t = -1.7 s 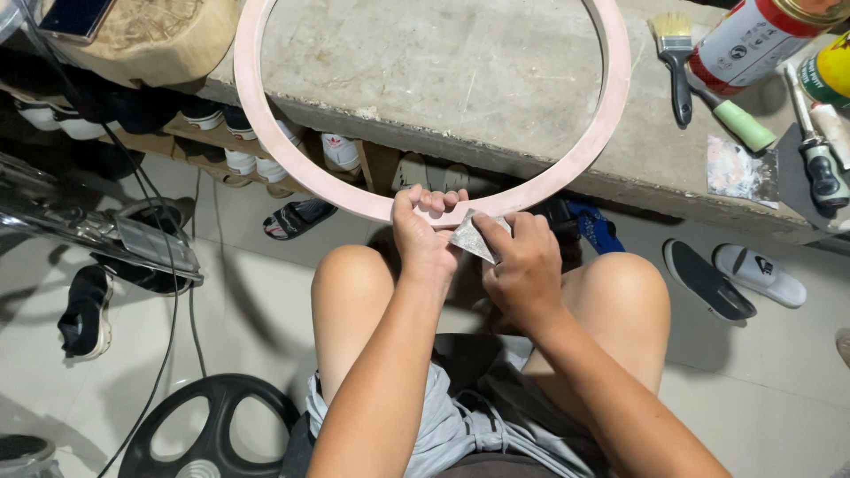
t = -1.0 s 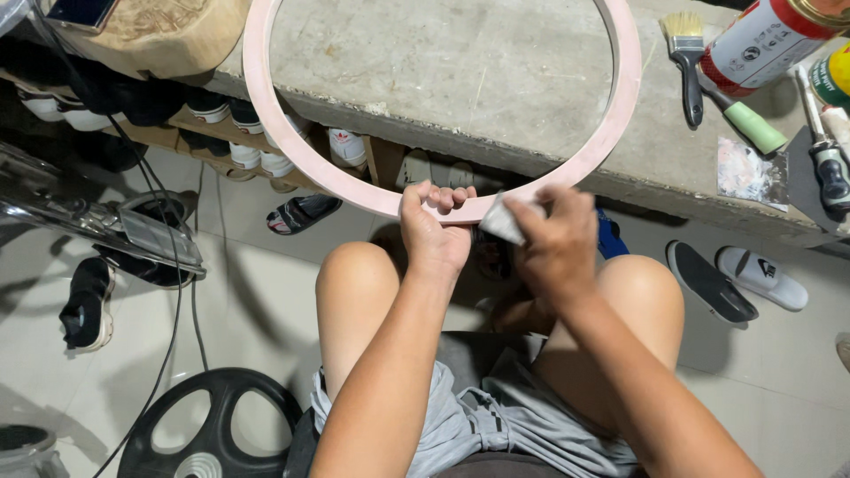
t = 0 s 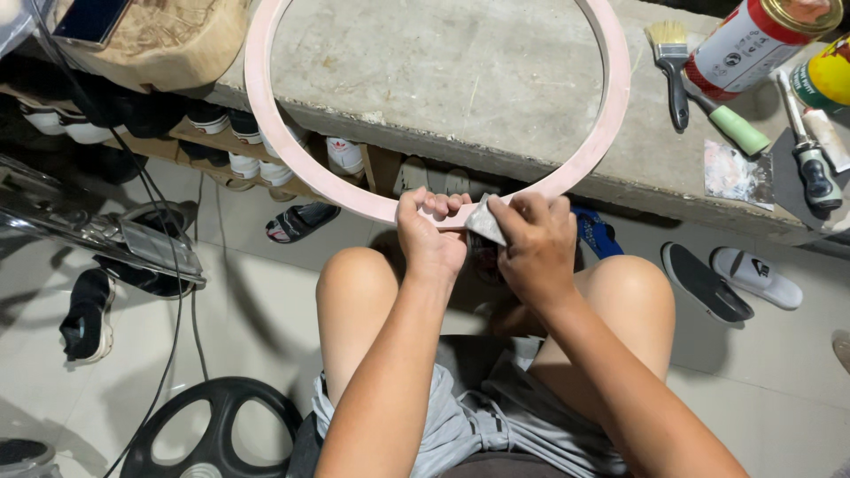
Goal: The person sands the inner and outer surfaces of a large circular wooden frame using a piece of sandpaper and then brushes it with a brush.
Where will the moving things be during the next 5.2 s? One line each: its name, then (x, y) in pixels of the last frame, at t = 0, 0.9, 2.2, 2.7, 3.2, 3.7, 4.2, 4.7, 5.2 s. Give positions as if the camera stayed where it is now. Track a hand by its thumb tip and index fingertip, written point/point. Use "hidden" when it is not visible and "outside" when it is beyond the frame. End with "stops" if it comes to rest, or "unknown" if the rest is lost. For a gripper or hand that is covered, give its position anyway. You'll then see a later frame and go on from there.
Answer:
pink C-shaped circular wooden frame: (564, 178) (564, 178) (579, 168) (584, 163) (550, 190) (575, 172) (564, 178) (571, 174) (535, 207)
piece of grey sandpaper: (485, 222) (473, 244) (516, 217) (522, 215) (585, 180) (492, 213) (420, 237) (456, 226) (600, 192)
left hand: (423, 187)/(428, 208) (425, 185)/(428, 205) (421, 188)/(425, 208) (421, 186)/(424, 206) (416, 182)/(425, 195) (359, 193)/(380, 186) (358, 192)/(399, 184) (363, 188)/(381, 188) (370, 193)/(378, 190)
right hand: (512, 231)/(492, 204) (494, 256)/(469, 220) (549, 237)/(522, 202) (550, 224)/(523, 196) (614, 206)/(598, 165) (525, 220)/(503, 198) (456, 249)/(421, 217) (492, 235)/(456, 204) (570, 193)/(600, 168)

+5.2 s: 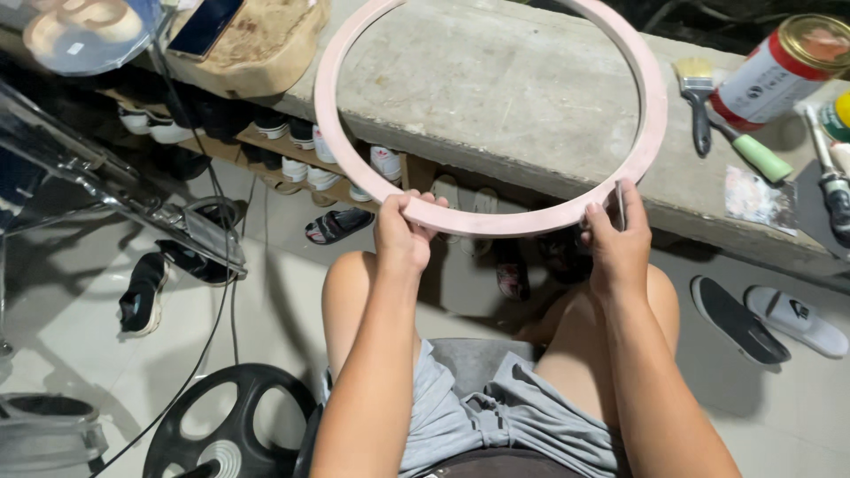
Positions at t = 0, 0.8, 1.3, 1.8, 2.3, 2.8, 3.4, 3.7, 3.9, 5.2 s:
pink C-shaped circular wooden frame: (558, 216) (568, 227) (584, 248) (606, 219) (627, 103) outside (591, 9) (619, 2) outside (620, 13)
piece of grey sandpaper: (620, 206) (663, 193) (680, 216) (730, 183) (663, 108) (612, 50) (467, 126) (517, 110) (527, 112) (450, 137)
left hand: (408, 195)/(414, 194) (376, 169)/(379, 184) (388, 191)/(387, 203) (370, 164)/(377, 187) (306, 31)/(313, 57) (359, 41)/(365, 58) (318, 43)/(323, 71) (352, 67)/(362, 96) (370, 60)/(382, 94) (376, 87)/(377, 110)
right hand: (591, 204)/(621, 184) (619, 203)/(654, 172) (634, 215)/(671, 190) (673, 179)/(724, 154) outside (636, 65)/(621, 29) (487, 131)/(475, 112) (537, 119)/(523, 93) (549, 128)/(535, 95) (471, 144)/(446, 122)

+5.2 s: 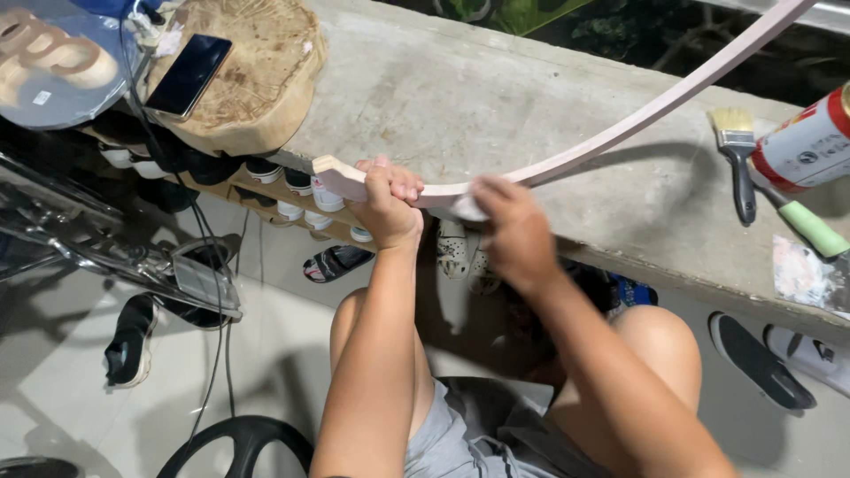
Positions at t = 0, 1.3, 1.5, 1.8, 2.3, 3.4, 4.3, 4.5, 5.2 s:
pink C-shaped circular wooden frame: (677, 94) (697, 77) (683, 78) (696, 78) (693, 88) (696, 103) (664, 92) (675, 90) (678, 104)
piece of grey sandpaper: (467, 207) (549, 197) (544, 202) (514, 190) (450, 205) (483, 189) (519, 180) (475, 187) (468, 198)
left hand: (385, 161)/(386, 187) (391, 150)/(387, 168) (363, 136)/(368, 164) (358, 152)/(367, 183) (362, 165)/(367, 194) (380, 166)/(389, 191) (377, 172)/(386, 196) stops
right hand: (491, 216)/(463, 191) (589, 167)/(535, 157) (570, 176)/(527, 161) (506, 199)/(519, 172) (451, 219)/(445, 198) (454, 216)/(449, 193) (499, 203)/(496, 188) (453, 215)/(450, 200) (442, 223)/(437, 209)

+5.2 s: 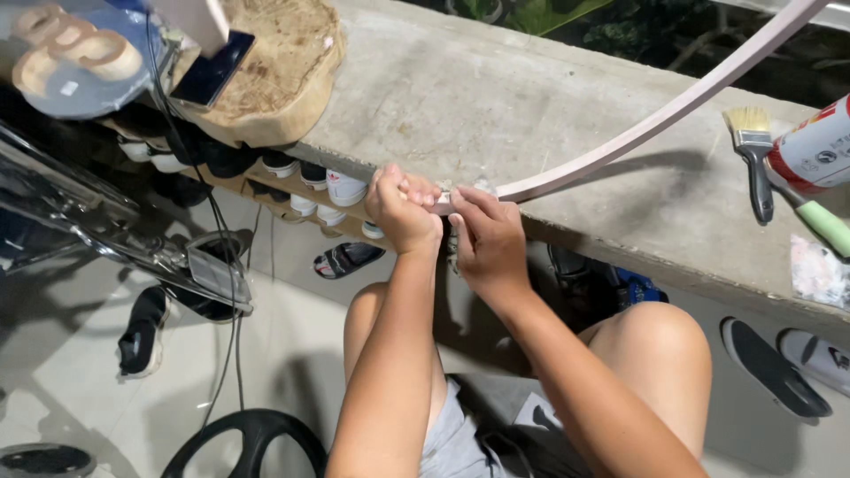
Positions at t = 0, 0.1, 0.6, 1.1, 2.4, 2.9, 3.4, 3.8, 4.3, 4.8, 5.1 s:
pink C-shaped circular wooden frame: (697, 94) (690, 89) (682, 99) (693, 92) (740, 75) (771, 61) (722, 88) (728, 88) (742, 93) (738, 89) (717, 97)
piece of grey sandpaper: (482, 190) (495, 186) (534, 182) (478, 191) hidden hidden hidden hidden hidden hidden (549, 194)
left hand: (393, 164)/(402, 191) (390, 168)/(400, 193) (394, 170)/(404, 195) (393, 181)/(397, 186) (400, 175)/(402, 172) (401, 175)/(404, 171) (400, 176)/(402, 173) (398, 178)/(402, 174) (406, 179)/(409, 174) (406, 183)/(409, 178) (411, 171)/(414, 165)
right hand: (456, 215)/(451, 200) (480, 209)/(471, 199) (502, 199)/(496, 187) (451, 217)/(446, 199) (504, 201)/(505, 186) (450, 214)/(442, 198) (461, 211)/(454, 204) (475, 209)/(471, 205) (510, 200)/(506, 195) (462, 211)/(453, 202) (507, 209)/(506, 197)

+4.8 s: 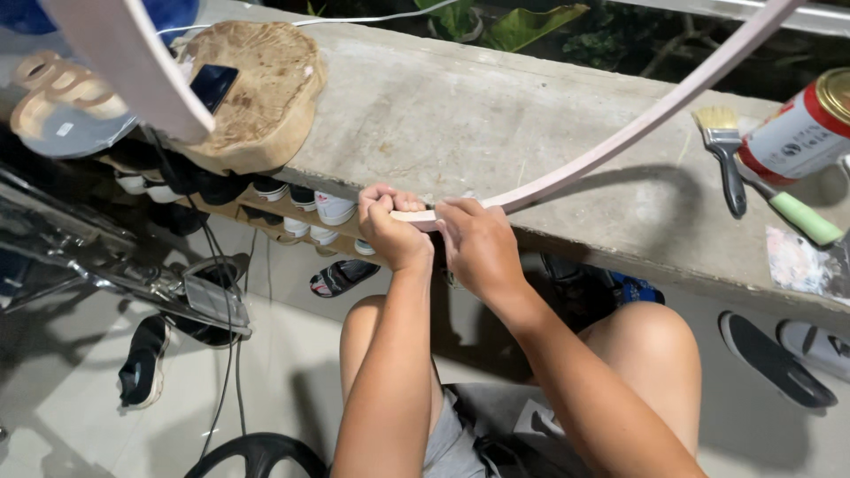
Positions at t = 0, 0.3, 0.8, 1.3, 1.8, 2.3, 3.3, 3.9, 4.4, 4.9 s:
pink C-shaped circular wooden frame: (684, 93) (666, 101) (672, 118) (667, 114) (667, 115) (697, 104) (688, 99) (679, 94) (658, 98) (674, 89)
piece of grey sandpaper: hidden (524, 200) (529, 195) (576, 172) (545, 190) (590, 173) (545, 191) (578, 174) (560, 180) (555, 183)
left hand: (386, 197)/(389, 193) (390, 186)/(393, 180) (388, 191)/(394, 188) (389, 188)/(396, 186) (390, 194)/(398, 192) (395, 191)/(403, 189) (391, 190)/(401, 187) (391, 190)/(401, 189) (390, 196)/(401, 195) (396, 190)/(408, 191)
right hand: (441, 221)/(433, 213) (486, 217)/(484, 205) (511, 236)/(493, 209) (549, 198)/(544, 181) (528, 228)/(509, 205) (560, 204)/(550, 191) (520, 225)/(504, 207) (547, 198)/(536, 190) (537, 214)/(530, 209) (528, 208)/(517, 199)

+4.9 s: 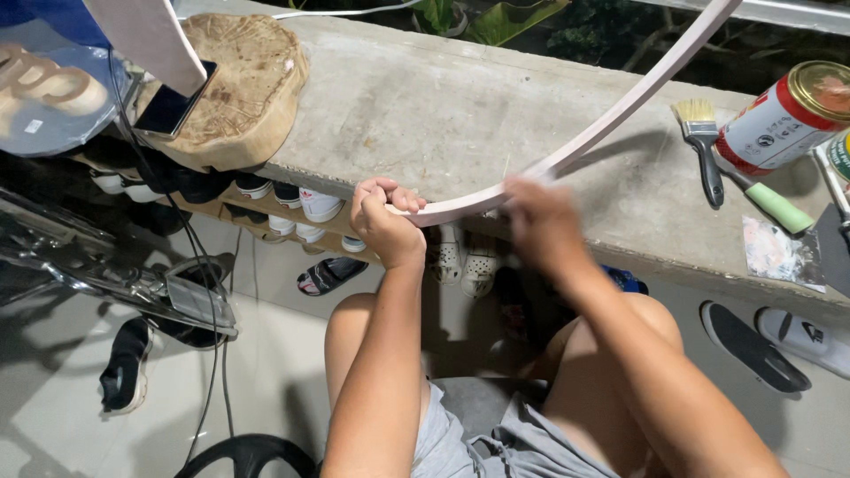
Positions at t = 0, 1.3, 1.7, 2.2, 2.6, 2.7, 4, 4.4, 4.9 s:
pink C-shaped circular wooden frame: (651, 84) (628, 74) (631, 80) (628, 80) (614, 84) (610, 87) (578, 109) (588, 100) (579, 112)
piece of grey sandpaper: (538, 178) (540, 171) (527, 180) (551, 167) (668, 100) (706, 96) hidden hidden (592, 154)
left hand: (379, 187)/(392, 187) (368, 184)/(381, 184) (366, 187)/(380, 188) (370, 185)/(384, 186) (368, 188)/(382, 187) (369, 194)/(379, 189) (361, 187)/(372, 187) stops
right hand: (511, 204)/(501, 195) (519, 217)/(501, 184) (521, 230)/(497, 201) (522, 198)/(511, 177) (639, 126)/(637, 101) (687, 123)/(716, 82) (640, 183)/(617, 140) (696, 163)/(685, 109) (582, 183)/(581, 155)

